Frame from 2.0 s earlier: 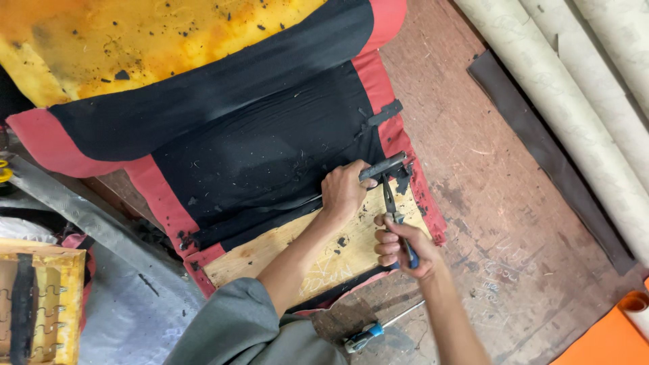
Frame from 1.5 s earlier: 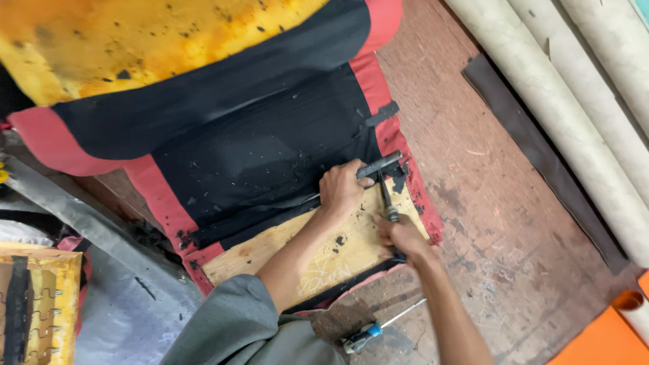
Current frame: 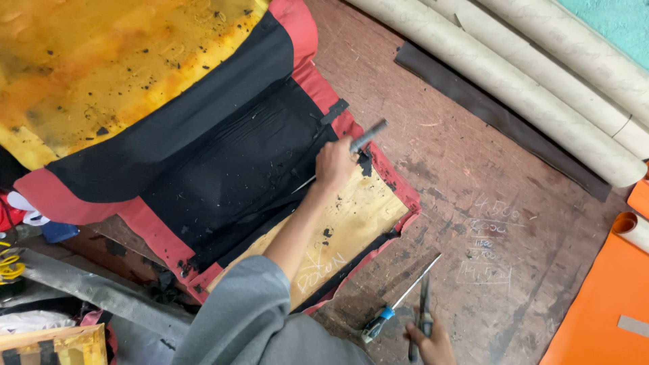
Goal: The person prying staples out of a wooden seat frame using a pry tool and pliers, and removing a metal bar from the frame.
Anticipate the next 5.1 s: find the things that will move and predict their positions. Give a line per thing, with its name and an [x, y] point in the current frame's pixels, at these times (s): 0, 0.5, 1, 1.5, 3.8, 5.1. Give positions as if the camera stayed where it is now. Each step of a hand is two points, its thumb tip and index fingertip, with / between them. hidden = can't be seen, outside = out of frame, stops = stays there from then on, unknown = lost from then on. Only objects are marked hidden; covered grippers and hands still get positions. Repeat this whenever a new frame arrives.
pry tool with gray metal handle: [350, 149] [362, 159] [374, 160] [309, 254] [319, 266] [317, 265]
needle-nose pliers: [423, 318] [400, 303] [403, 328] [427, 334] [441, 312] hidden
left hand: [357, 154]/[350, 149] [363, 153]/[361, 154] [371, 162]/[373, 156] [327, 253]/[311, 245] [335, 265]/[325, 254] [335, 263]/[323, 253]
right hand: [410, 325]/[418, 309] [389, 317]/[402, 298] [391, 340]/[408, 324] [417, 335]/[424, 332] [418, 304]/[417, 299] unknown

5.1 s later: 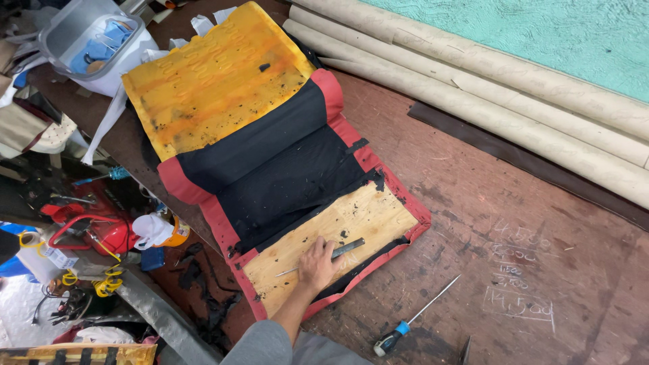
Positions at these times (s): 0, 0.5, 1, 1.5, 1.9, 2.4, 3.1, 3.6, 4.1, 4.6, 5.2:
pry tool with gray metal handle: [329, 255] [328, 256] [328, 256] [329, 255] [329, 255] [325, 207] [322, 191] [324, 212] [346, 204] [375, 218] [394, 222]
needle-nose pliers: hidden hidden [464, 356] [463, 364] outside outside [432, 316] [383, 259] [375, 258] [377, 265] [424, 282]
left hand: [342, 257]/[333, 245] [342, 257]/[332, 246] [342, 258]/[332, 247] [341, 257]/[333, 245] [342, 256]/[333, 246] [333, 213]/[330, 199] [327, 194]/[325, 190] [323, 209]/[326, 204] [343, 205]/[345, 199] [384, 226]/[375, 214] [403, 234]/[398, 222]

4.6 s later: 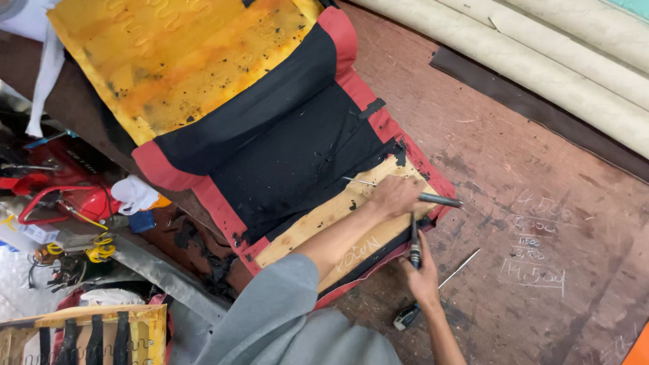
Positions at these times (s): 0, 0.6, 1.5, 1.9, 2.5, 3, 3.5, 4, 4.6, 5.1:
pry tool with gray metal handle: [413, 195] [434, 197] [430, 198] [420, 197] [421, 197] [382, 115] [402, 134] [360, 162] stops
needle-nose pliers: [415, 248] [467, 267] [505, 264] [483, 260] [451, 249] [437, 233] [447, 242] [407, 193] [400, 184] [400, 179]
left hand: [425, 206]/[412, 189] [445, 213]/[438, 196] [439, 204]/[432, 193] [430, 207]/[426, 191] [432, 202]/[428, 190] [401, 117]/[396, 131] [414, 133]/[407, 136] [377, 164]/[367, 156] stops
right hand: [406, 263]/[426, 229] [450, 274]/[484, 251] [463, 247]/[510, 242] [461, 247]/[496, 246] [433, 241]/[459, 235] [409, 231]/[452, 228] [423, 241]/[458, 232] [404, 206]/[407, 183] [405, 194]/[396, 177] [408, 189]/[398, 166]

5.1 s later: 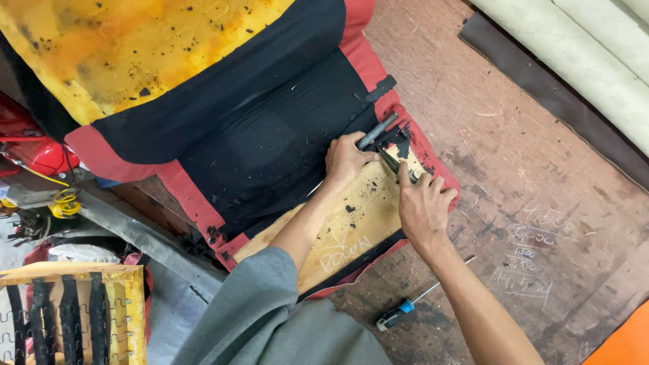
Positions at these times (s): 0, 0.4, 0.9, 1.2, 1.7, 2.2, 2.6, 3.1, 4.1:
pry tool with gray metal handle: [359, 145] [361, 148] [359, 148] [355, 147] [356, 146] [356, 145] [352, 146] [375, 146] [459, 199]
needle-nose pliers: [406, 178] [400, 191] [399, 191] [402, 190] [400, 182] [396, 181] [396, 192] [448, 257] [466, 280]
left hand: [379, 157]/[368, 142] [379, 159]/[368, 145] [379, 161]/[369, 146] [376, 151]/[369, 147] [373, 155]/[369, 146] [372, 158]/[368, 146] [370, 159]/[365, 147] [385, 151]/[379, 140] [469, 208]/[475, 198]
right hand: [413, 194]/[407, 162] [400, 204]/[405, 177] [395, 206]/[403, 174] [391, 203]/[399, 176] [398, 199]/[401, 169] [400, 193]/[400, 165] [393, 196]/[385, 191] [436, 258]/[435, 242] [450, 281]/[460, 266]

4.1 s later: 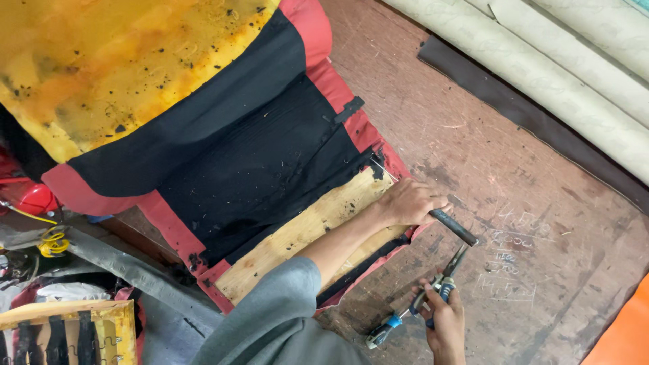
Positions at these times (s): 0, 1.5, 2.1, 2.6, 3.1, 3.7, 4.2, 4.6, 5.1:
pry tool with gray metal handle: [428, 207] [424, 201] [419, 199] [422, 182] [431, 175] [340, 135] [341, 140] stops
needle-nose pliers: [444, 285] [503, 287] [466, 274] [424, 233] [427, 228] [398, 188] [394, 171] stops
left hand: [438, 214]/[442, 205] [439, 218]/[436, 196] [441, 217]/[446, 193] [449, 207]/[437, 187] [462, 199]/[449, 178] [358, 149]/[347, 140] [361, 149]/[348, 142] [363, 150]/[348, 146] [360, 146]/[349, 141]
right hand: [429, 287]/[438, 272] [475, 281]/[528, 284] [449, 274]/[482, 262] [402, 228]/[437, 221] [408, 227]/[440, 220] [395, 202]/[397, 185] [398, 185]/[396, 163] [392, 187]/[393, 169] [381, 174]/[373, 170]

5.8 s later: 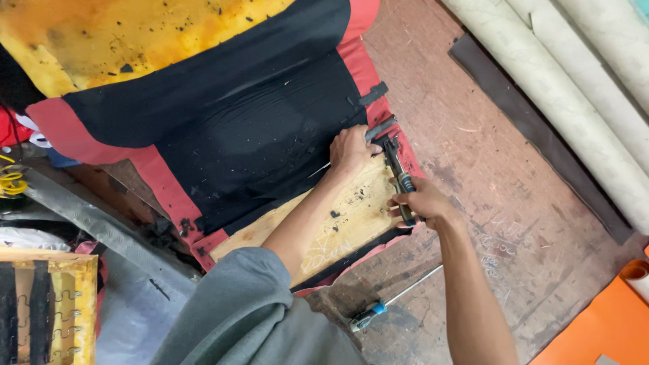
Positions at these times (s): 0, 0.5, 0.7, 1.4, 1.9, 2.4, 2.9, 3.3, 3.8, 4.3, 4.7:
needle-nose pliers: [403, 182] [417, 166] [413, 171] [407, 181] [406, 182] [404, 183] [429, 193] [415, 175] [414, 175] [418, 172] [404, 184]
right hand: [396, 198]/[392, 186] [420, 181]/[415, 177] [410, 182]/[410, 185] [404, 189]/[412, 183] [400, 186]/[392, 190] [396, 186]/[384, 189] [422, 207]/[427, 193] [417, 190]/[414, 164] [422, 192]/[414, 163] [422, 185]/[414, 160] [394, 186]/[391, 188]

